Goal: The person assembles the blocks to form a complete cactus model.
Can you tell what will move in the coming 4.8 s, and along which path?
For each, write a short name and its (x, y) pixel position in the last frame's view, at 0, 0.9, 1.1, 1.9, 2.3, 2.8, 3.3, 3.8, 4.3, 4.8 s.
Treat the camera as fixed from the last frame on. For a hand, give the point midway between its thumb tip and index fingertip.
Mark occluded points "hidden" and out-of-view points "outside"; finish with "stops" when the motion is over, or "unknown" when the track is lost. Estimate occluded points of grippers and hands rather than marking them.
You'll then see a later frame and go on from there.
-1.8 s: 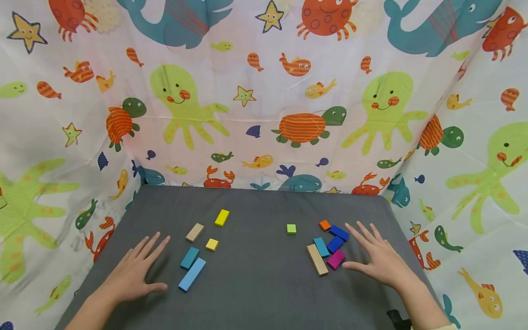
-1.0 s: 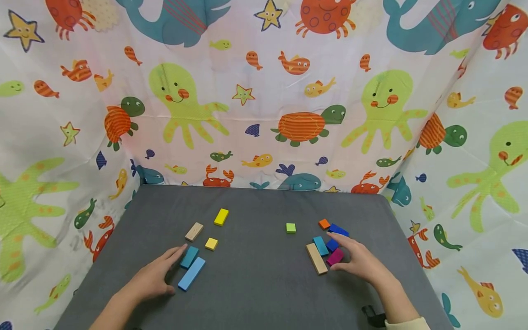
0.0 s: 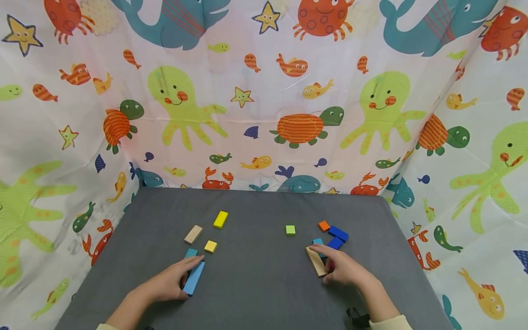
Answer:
long light blue block: (194, 278) (218, 274) (226, 278) (255, 290) (262, 294) stops
long natural wood block: (316, 261) (316, 261) (315, 262) (313, 259) (305, 254) (289, 250) (275, 253) (267, 256) stops
left hand: (200, 275) (225, 271) (234, 274) (262, 288) (270, 292) stops
right hand: (317, 263) (315, 262) (315, 262) (312, 259) (303, 252) (287, 248) (274, 251) (266, 254) (264, 256) (263, 257)

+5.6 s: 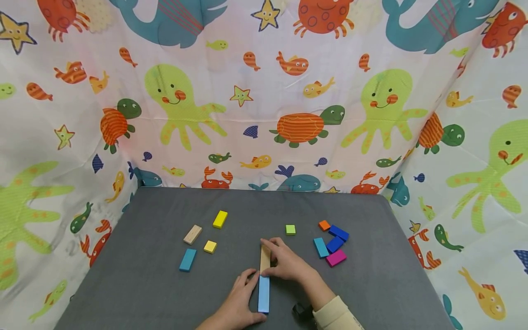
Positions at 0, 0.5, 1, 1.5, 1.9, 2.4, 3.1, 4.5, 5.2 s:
small lime green square block: (290, 229) (290, 229) (290, 229) (290, 229) (290, 229) (290, 229) (290, 232) (270, 232) (267, 239)
left hand: (267, 292) (270, 278) stops
right hand: (263, 254) (266, 250) (278, 238) (289, 230) (293, 228) (294, 230) (291, 231) (272, 232) (269, 239)

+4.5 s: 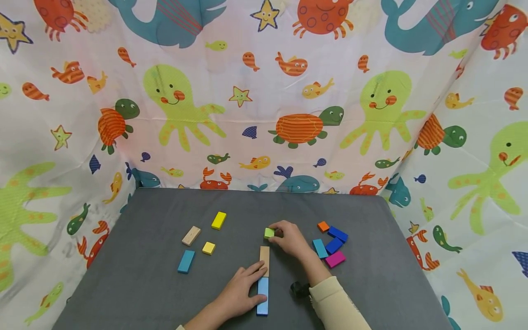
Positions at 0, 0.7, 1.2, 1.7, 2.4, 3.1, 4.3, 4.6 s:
right hand: (271, 233) (267, 240) (267, 239) (271, 236) (282, 237) (295, 238) (324, 262) (327, 268)

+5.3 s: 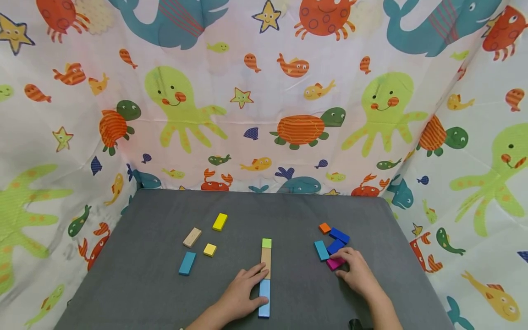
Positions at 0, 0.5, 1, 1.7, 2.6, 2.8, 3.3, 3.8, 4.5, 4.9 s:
magenta block: (336, 262) (336, 262) (336, 263) (314, 258) (291, 258) (287, 259) (282, 260) stops
right hand: (333, 265) (335, 262) (333, 263) (312, 257) (289, 257) (286, 259) (280, 260) (278, 261) (278, 255) (288, 248)

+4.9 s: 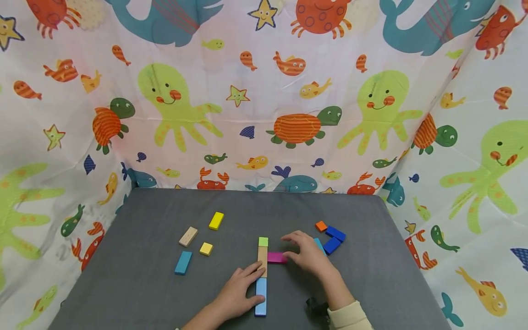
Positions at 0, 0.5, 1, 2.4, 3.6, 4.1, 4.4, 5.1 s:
dark blue block: (332, 246) (332, 246) (332, 246) (332, 244) (321, 238) (311, 238) (304, 240) (295, 243)
right hand: (284, 246) (304, 241) (326, 241) (333, 244) (322, 236) (312, 237) (305, 238) (296, 241)

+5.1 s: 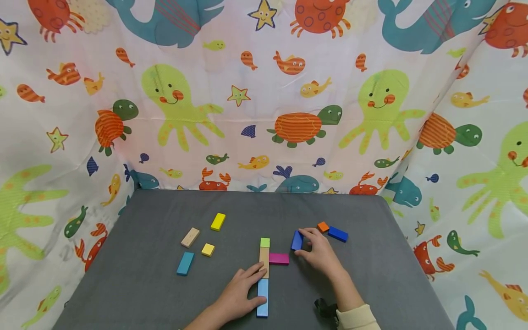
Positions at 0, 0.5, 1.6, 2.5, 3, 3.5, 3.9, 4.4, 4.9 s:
dark blue block: (297, 240) (292, 240) (286, 241) stops
right hand: (298, 240) (293, 239) (287, 240) (287, 243) (297, 234) (309, 230) (319, 226) (330, 225) (335, 229)

